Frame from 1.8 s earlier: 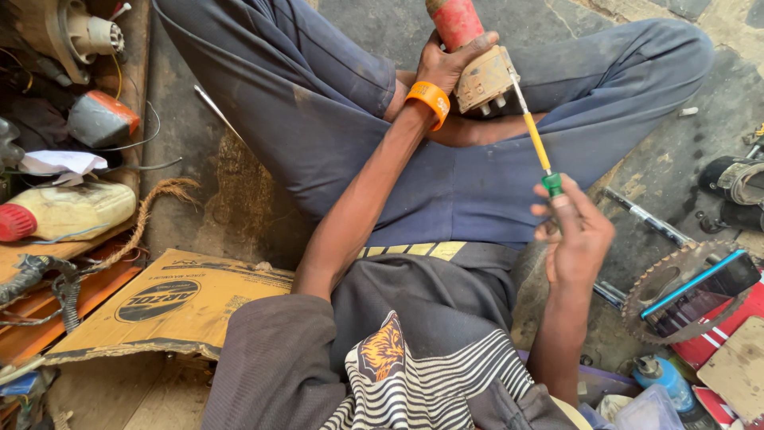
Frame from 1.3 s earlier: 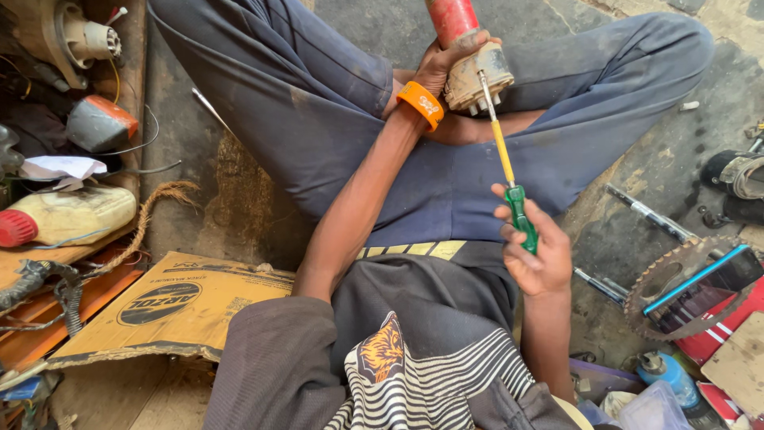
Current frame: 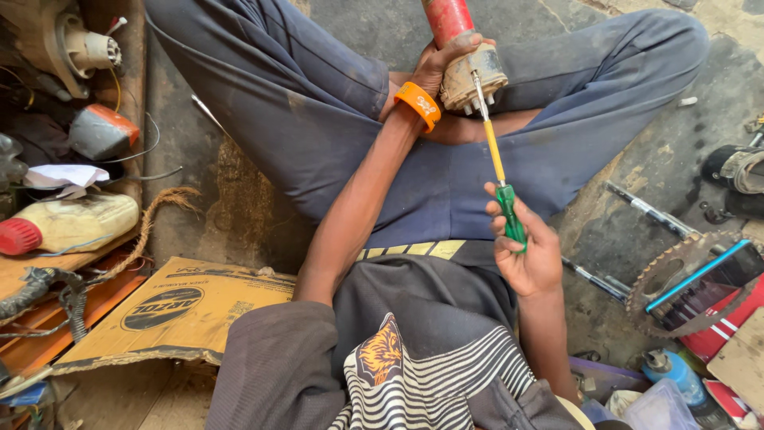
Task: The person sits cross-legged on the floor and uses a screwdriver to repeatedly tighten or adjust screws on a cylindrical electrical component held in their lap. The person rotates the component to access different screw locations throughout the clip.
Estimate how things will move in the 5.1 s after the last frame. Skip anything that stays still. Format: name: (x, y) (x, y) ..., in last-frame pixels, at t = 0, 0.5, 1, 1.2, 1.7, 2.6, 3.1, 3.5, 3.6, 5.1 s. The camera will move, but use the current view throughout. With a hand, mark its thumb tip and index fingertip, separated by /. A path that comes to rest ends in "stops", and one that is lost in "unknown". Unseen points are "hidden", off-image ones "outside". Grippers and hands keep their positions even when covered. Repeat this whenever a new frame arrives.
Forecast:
left hand: (473, 40)/(484, 40) (442, 21)/(491, 50) (440, 15)/(485, 45) (442, 16)/(486, 41) (437, 26)/(458, 34) (468, 31)/(482, 44) (470, 30)/(479, 39) (476, 32)/(473, 29) (477, 32)/(467, 27) (472, 33)/(472, 36)
right hand: (518, 202)/(494, 180) (540, 207)/(502, 181) (535, 204)/(527, 170) (531, 198)/(497, 179) (546, 193)/(522, 167) (491, 183)/(483, 171) (494, 171)/(478, 158) (496, 154)/(495, 139) (496, 151)/(498, 137) (524, 211)/(513, 190)

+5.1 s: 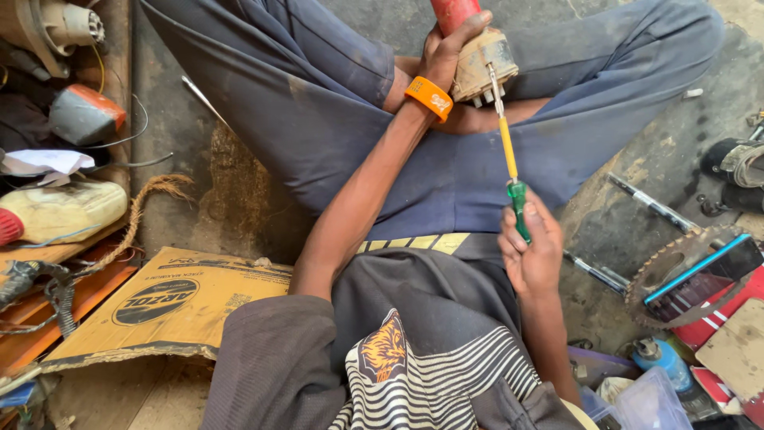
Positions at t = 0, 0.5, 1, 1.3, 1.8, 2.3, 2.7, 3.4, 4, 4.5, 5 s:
red and metal cylindrical motor: (473, 38) (471, 36) (475, 32) (480, 33) (478, 36) (476, 35) (468, 32) (474, 32) (477, 33) (501, 32) (524, 42)
yellow screwdriver with green handle: (509, 153) (508, 152) (527, 149) (526, 142) (518, 149) (525, 145) (534, 131) (525, 147) (530, 146) (538, 167) (528, 175)
left hand: (482, 16)/(480, 19) (480, 17)/(479, 19) (482, 21)/(483, 12) (494, 32)/(493, 21) (496, 36)/(491, 24) (489, 29)/(493, 19) (489, 26)/(494, 20) (493, 30)/(493, 25) (497, 35)/(497, 30) (519, 87)/(497, 6) (526, 109)/(483, 11)
right hand: (529, 204)/(517, 182) (525, 197)/(514, 170) (564, 194)/(534, 167) (535, 203)/(551, 163) (533, 193)/(519, 157) (561, 188)/(542, 155) (538, 193)/(549, 149) (549, 192)/(542, 153) (529, 192)/(547, 158) (548, 207)/(548, 184) (539, 209)/(535, 186)

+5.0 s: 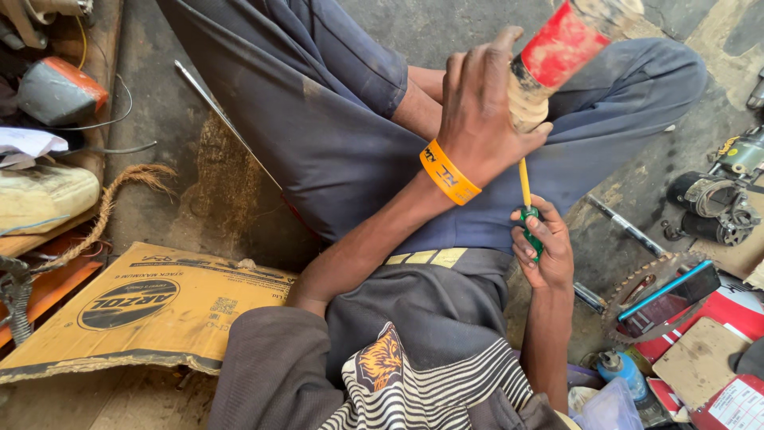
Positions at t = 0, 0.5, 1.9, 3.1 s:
red and metal cylindrical motor: (552, 60) (562, 68) (490, 48) (495, 39)
yellow screwdriver with green handle: (525, 186) (526, 190) (526, 168) (517, 158)
left hand: (542, 124)/(519, 25) (544, 128)/(532, 49) (476, 66)/(486, 48) (504, 62)/(490, 30)
right hand: (534, 220)/(532, 198) (535, 220)/(532, 197) (534, 211)/(532, 185) (539, 198)/(509, 173)

